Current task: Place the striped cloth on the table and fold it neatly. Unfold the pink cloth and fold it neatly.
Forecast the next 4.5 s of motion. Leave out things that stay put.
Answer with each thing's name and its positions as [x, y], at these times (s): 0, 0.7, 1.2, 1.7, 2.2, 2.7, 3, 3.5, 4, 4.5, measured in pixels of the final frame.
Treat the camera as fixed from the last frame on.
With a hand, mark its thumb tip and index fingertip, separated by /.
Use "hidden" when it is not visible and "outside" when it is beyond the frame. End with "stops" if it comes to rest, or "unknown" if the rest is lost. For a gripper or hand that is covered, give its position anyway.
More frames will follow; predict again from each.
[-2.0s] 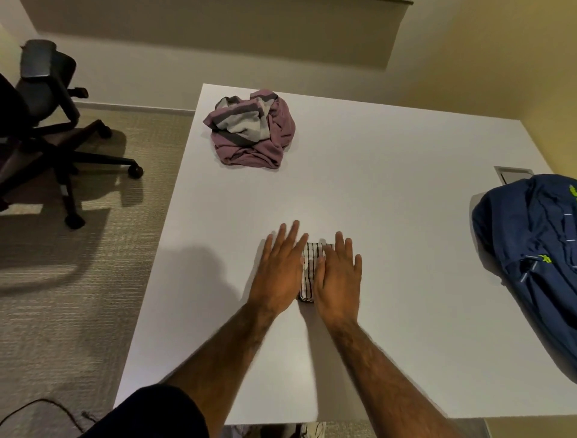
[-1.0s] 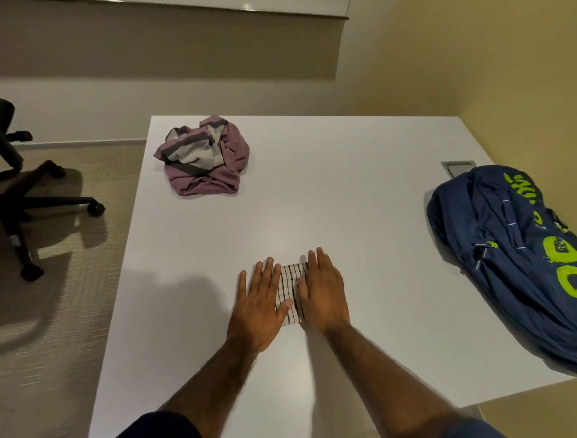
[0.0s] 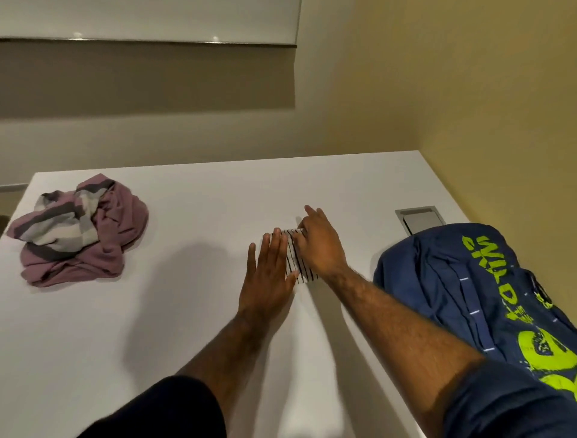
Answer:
black-and-white striped cloth: [297, 256] [339, 196] [345, 187] [344, 193] stops
pink shirt with grey stripes: [78, 231] [78, 231] [78, 231] [78, 231] [78, 231] [198, 238] [231, 311] [222, 313] [232, 318] [216, 306]
left hand: [294, 269]/[281, 242] [341, 203]/[335, 184] [327, 212]/[318, 192] [97, 257]/[71, 234] [52, 284]/[51, 258] [155, 286]/[150, 259] [193, 313]/[184, 275] [164, 320]/[148, 298] [189, 345]/[186, 341] [117, 348]/[127, 341]
right hand: [300, 232]/[300, 229] [345, 176]/[349, 165] [327, 188]/[341, 172] [190, 240]/[196, 210] [104, 284]/[107, 255] [154, 331]/[195, 286] [110, 423]/[136, 405] [223, 291]/[232, 263] [237, 289]/[225, 279] [263, 228]/[261, 210]

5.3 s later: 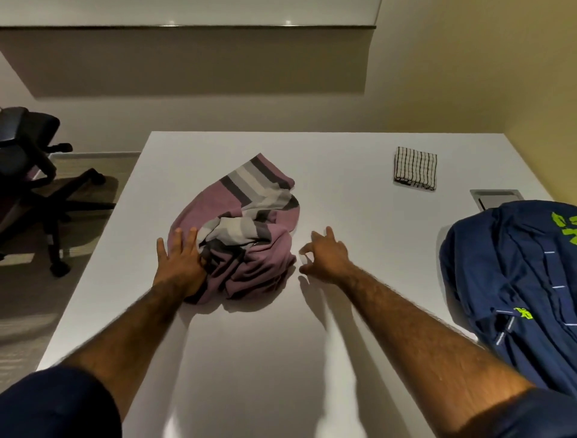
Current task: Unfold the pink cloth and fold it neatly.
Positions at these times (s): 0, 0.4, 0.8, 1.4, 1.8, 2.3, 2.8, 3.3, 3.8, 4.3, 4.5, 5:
pink shirt with grey stripes: [240, 233] [253, 221] [299, 290] [289, 292] [306, 284] [305, 266] [302, 269] [272, 306] [268, 335] [267, 353] [278, 347] [285, 328]
left hand: [211, 257]/[200, 231] [205, 248]/[197, 227] [204, 252]/[195, 228] [217, 243]/[208, 222] [214, 243]/[205, 221] [252, 285]/[240, 274] [253, 315]/[249, 300] [126, 416]/[102, 421] [149, 428]/[143, 380] [122, 408]/[117, 424] [171, 288]/[165, 307] [255, 209]/[261, 203]
right hand: [298, 268]/[300, 253] [362, 227]/[346, 214] [343, 281]/[343, 274] [348, 287]/[343, 269] [411, 209]/[429, 196] [372, 280]/[380, 257] [393, 320]/[402, 291] [412, 347]/[434, 357] [393, 400]/[425, 396] [426, 389]/[437, 410] [418, 312]/[418, 310] [411, 257]/[406, 253]

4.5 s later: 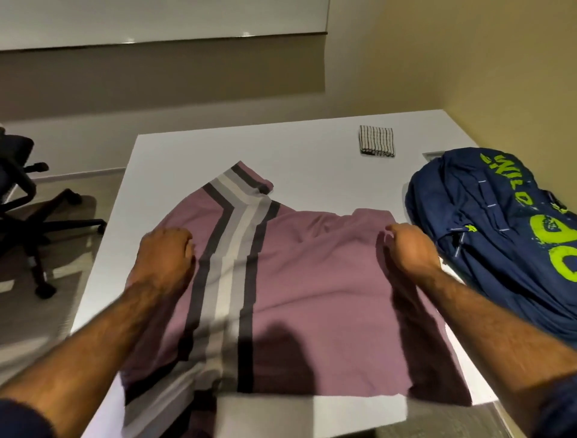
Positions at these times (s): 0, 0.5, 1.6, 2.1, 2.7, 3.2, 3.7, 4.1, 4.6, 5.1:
pink shirt with grey stripes: [284, 294] [291, 276] [270, 230] [262, 241] [268, 265] [271, 271] [283, 282] [286, 283] [281, 274] [277, 269]
left hand: [188, 246]/[185, 260] [246, 186]/[251, 182] [207, 274]/[185, 258] [234, 347]/[205, 313] [195, 329]/[193, 301] [190, 329]/[166, 298] [179, 284]/[175, 296] [216, 192]/[218, 182] [219, 186]/[228, 170] [208, 176]/[208, 175]
right hand: [392, 237]/[392, 238] [382, 205]/[378, 204] [389, 232]/[385, 224] [413, 273]/[419, 280] [413, 287]/[417, 277] [377, 276]/[387, 266] [374, 240]/[374, 245] [371, 188]/[366, 184] [378, 208]/[374, 212] [358, 187]/[366, 190]

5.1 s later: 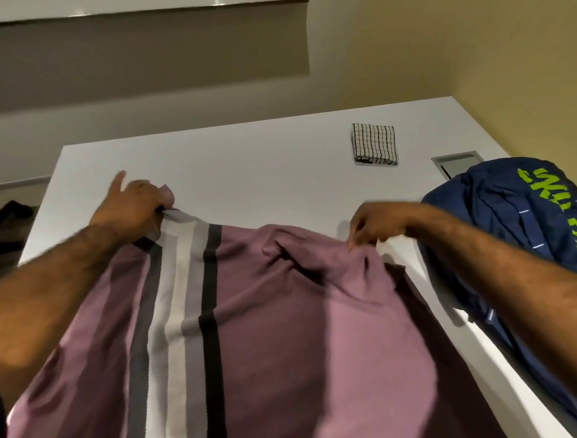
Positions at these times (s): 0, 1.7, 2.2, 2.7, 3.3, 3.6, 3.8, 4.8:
pink shirt with grey stripes: [248, 343] [318, 309] [324, 307] [261, 312] [254, 312] [249, 308] [251, 306] [252, 318]
left hand: [149, 209]/[151, 207] [372, 194]/[373, 196] [365, 179]/[367, 176] [143, 225]/[139, 213] [115, 195]/[107, 205] [148, 218]/[142, 206] [171, 227]/[170, 213] [200, 353]/[177, 323]
right hand: [355, 221]/[365, 224] [417, 378]/[441, 343] [419, 380]/[445, 347] [373, 240]/[369, 229] [381, 169]/[382, 168] [329, 188]/[332, 173] [242, 247]/[254, 219] [301, 348]/[321, 309]

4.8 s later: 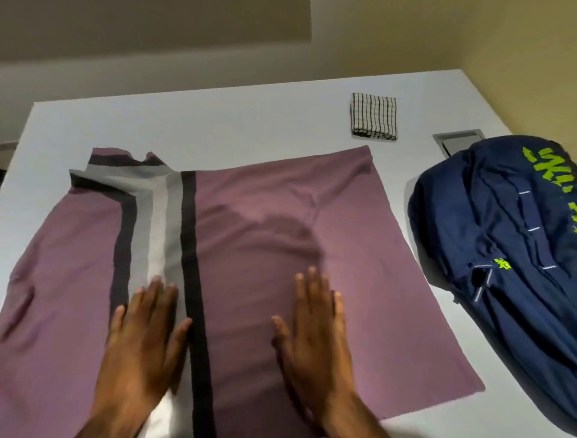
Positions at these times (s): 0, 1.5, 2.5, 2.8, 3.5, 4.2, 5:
pink shirt with grey stripes: [234, 294] [217, 364] [220, 324] [222, 313] [217, 289] [215, 269] [219, 303]
left hand: [180, 326]/[157, 295] outside [143, 327]/[116, 290] [134, 326]/[104, 291] [178, 232]/[171, 204] [132, 236]/[111, 209] [194, 331]/[189, 291]
right hand: [284, 325]/[307, 287] [314, 372]/[366, 341] [343, 253]/[373, 238] [341, 216]/[369, 200] [208, 217]/[223, 188] [338, 177]/[365, 171] [226, 317]/[246, 277]

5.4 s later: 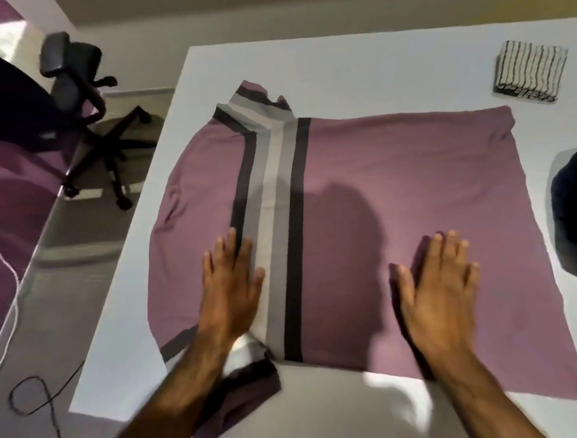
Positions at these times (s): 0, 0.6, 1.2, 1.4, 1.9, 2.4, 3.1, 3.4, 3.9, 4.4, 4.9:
pink shirt with grey stripes: [334, 239] [324, 249] [316, 266] [317, 265] [317, 286] [327, 237] [328, 216] [332, 218] [336, 216] [328, 214] [318, 212]
left hand: [259, 271]/[242, 241] [246, 305]/[226, 269] [198, 386]/[193, 328] outside/[184, 377] [138, 415]/[160, 375] [151, 220]/[171, 210] [227, 245]/[214, 218] [212, 243]/[205, 216] [193, 196]/[191, 179] [220, 187]/[223, 166] [207, 172]/[206, 171]
right hand: [391, 273]/[426, 248] [428, 312]/[468, 284] [481, 388]/[519, 346] outside/[527, 390] outside/[557, 430] outside [375, 275]/[395, 240] [477, 271]/[500, 240] [275, 233]/[280, 199] [260, 181]/[265, 187] [262, 190]/[266, 181]

